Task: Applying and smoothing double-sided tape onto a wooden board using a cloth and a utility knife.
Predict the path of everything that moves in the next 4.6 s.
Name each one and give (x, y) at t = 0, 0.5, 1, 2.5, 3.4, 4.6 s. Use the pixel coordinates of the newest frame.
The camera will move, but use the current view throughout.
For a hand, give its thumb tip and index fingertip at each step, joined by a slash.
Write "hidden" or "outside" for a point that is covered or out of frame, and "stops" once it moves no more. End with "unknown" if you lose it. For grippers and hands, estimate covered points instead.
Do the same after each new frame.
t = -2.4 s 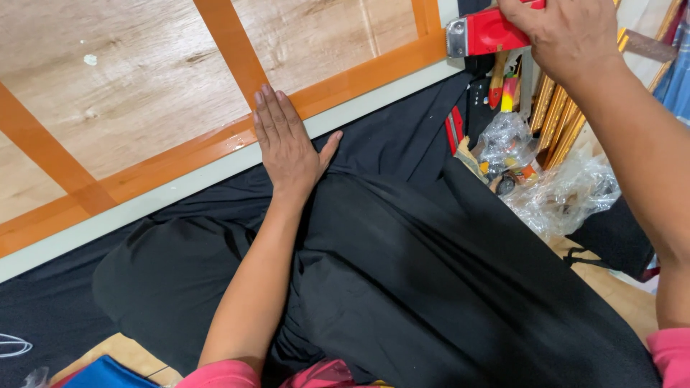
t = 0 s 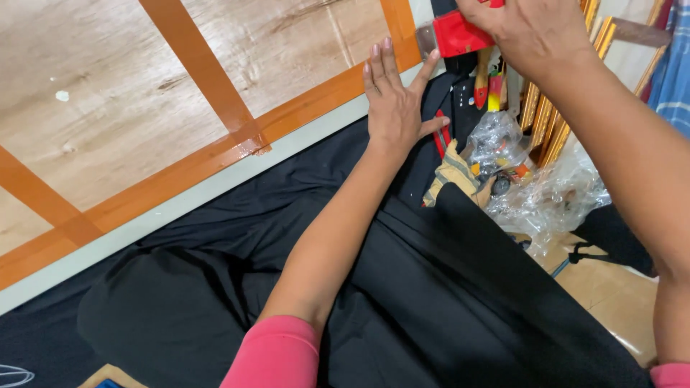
red tape dispenser with brown tape roll: (466, 30) (467, 29) hidden (499, 37) (466, 51) hidden
left hand: (451, 120)/(438, 52) (455, 126)/(439, 51) (454, 126)/(438, 52) (431, 100)/(410, 50) (425, 95)/(407, 51) (282, 192)/(215, 146)

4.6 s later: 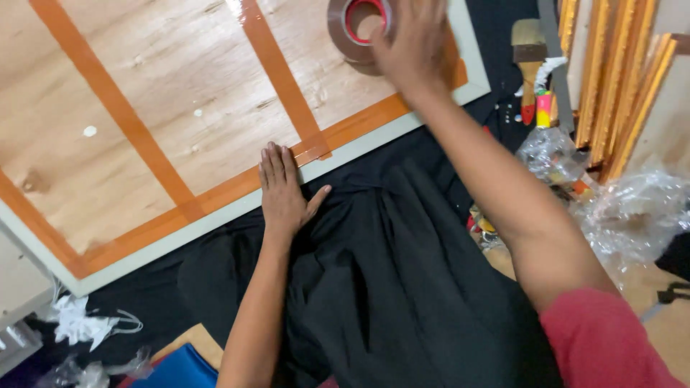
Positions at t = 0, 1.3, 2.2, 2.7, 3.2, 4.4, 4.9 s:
yellow striped cloth: (482, 228) (346, 127) (438, 93) (449, 85) (470, 66) (463, 78) (466, 108)
left hand: (332, 189)/(282, 148) (355, 184)/(321, 136) stops

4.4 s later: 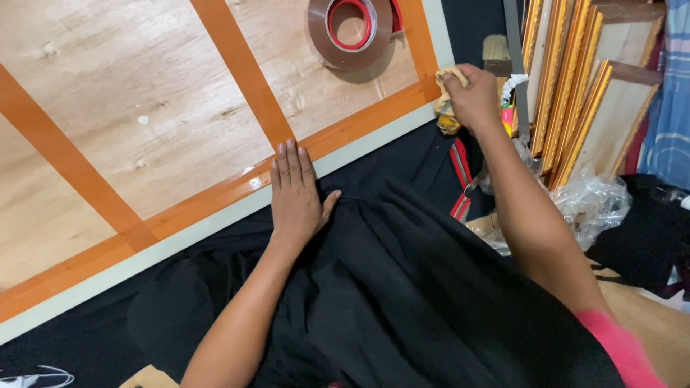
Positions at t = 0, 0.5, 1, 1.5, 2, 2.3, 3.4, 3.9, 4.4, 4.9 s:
yellow striped cloth: (448, 97) (450, 125) (433, 117) (432, 119) (427, 114) (460, 98) (372, 127) (379, 129) (334, 130) (300, 143)
left hand: (340, 192)/(301, 148) (340, 195)/(302, 149) (340, 194)/(302, 149) (340, 194)/(302, 149) (340, 194)/(302, 149) (340, 190)/(302, 147) (339, 194)/(301, 150) (333, 199)/(300, 155) (60, 277)/outside (47, 303)/outside
right hand: (445, 78)/(442, 76) (443, 111)/(449, 107) (436, 115)/(435, 100) (437, 119)/(437, 103) (436, 113)/(433, 93) (461, 75)/(465, 67) (352, 159)/(353, 126) (354, 165)/(353, 135) (326, 183)/(307, 165) (304, 201)/(272, 185)

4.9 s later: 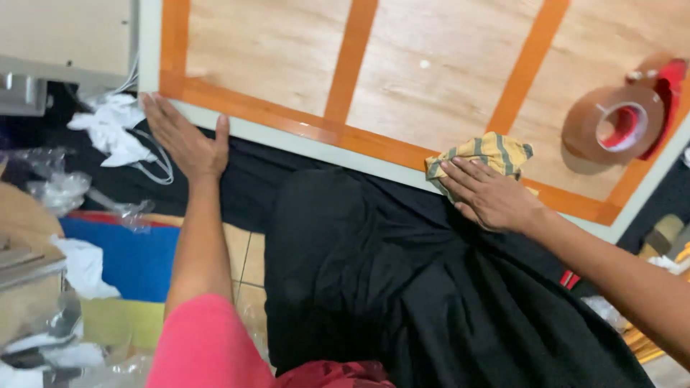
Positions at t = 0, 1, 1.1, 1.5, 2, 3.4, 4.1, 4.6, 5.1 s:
yellow striped cloth: (483, 162) (223, 69) (252, 79) (534, 109) (539, 136) stops
red utility knife: (547, 312) (547, 312) (547, 312) (547, 312) (547, 312) (508, 195) (505, 192) (546, 207) (489, 225)
left hand: (225, 113)/(158, 91) (193, 117)/(148, 92) (196, 119)/(155, 90) (193, 111)/(149, 96) (430, 154)/(432, 133) (470, 183)/(467, 206) (468, 186)/(466, 208) (471, 192)/(461, 214) (468, 201)/(465, 192)
right hand: (455, 205)/(442, 173) (197, 123)/(179, 94) (239, 132)/(224, 107) (517, 177)/(502, 144) (481, 273)/(475, 258) (506, 205)/(494, 190) (504, 205)/(491, 189) (541, 217)/(532, 203) (484, 230)/(491, 209)

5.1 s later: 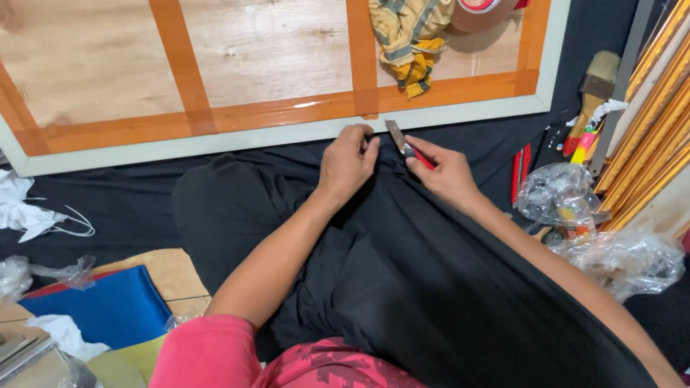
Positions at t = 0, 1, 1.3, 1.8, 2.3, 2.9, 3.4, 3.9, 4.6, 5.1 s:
red utility knife: (416, 154) (405, 152) (402, 156) (408, 165) (417, 122) (418, 116) (418, 134) (404, 142) (411, 138) (407, 142)
left hand: (375, 139)/(371, 131) (373, 148)/(378, 119) (365, 146)/(373, 123) (364, 140)/(363, 126) (366, 123)/(353, 151) (368, 122)/(374, 154) (375, 150)/(371, 126) (376, 157)/(367, 119) (376, 154)/(371, 119) (377, 156)/(374, 119)
right hand: (410, 161)/(408, 137) (399, 157)/(397, 136) (396, 160)/(391, 141) (403, 168)/(398, 152) (411, 130)/(397, 121) (410, 129)/(397, 122) (421, 141)/(410, 125) (404, 147)/(393, 129) (416, 143)/(406, 126) (410, 145)/(400, 128)

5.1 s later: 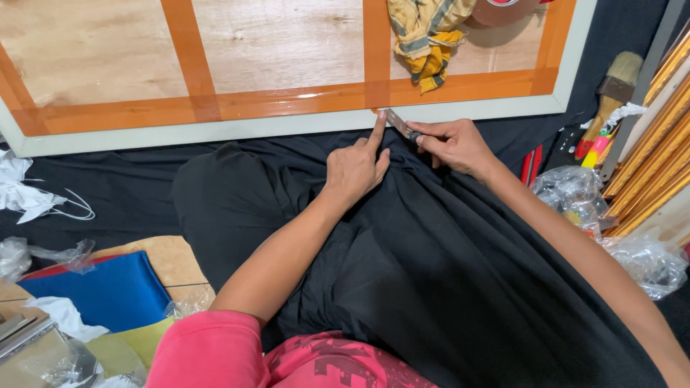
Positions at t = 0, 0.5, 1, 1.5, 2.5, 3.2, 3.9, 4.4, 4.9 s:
red utility knife: (418, 137) (420, 148) (435, 138) (422, 112) (436, 119) (426, 107) (526, 183) stops
left hand: (387, 151)/(386, 113) (385, 142)/(386, 126) (384, 147)/(374, 157) (377, 118)/(383, 144) (374, 114)/(382, 144) (372, 118)/(381, 142) (428, 148)/(422, 153) (429, 141)/(405, 152) (424, 144)/(417, 148)
right hand: (421, 140)/(411, 122) (423, 153)/(412, 135) (436, 145)/(426, 129) (416, 123)/(402, 114) (437, 131)/(426, 122) (422, 121)/(409, 113) (509, 124)/(527, 103) (565, 73)/(569, 79) (562, 71)/(569, 85)

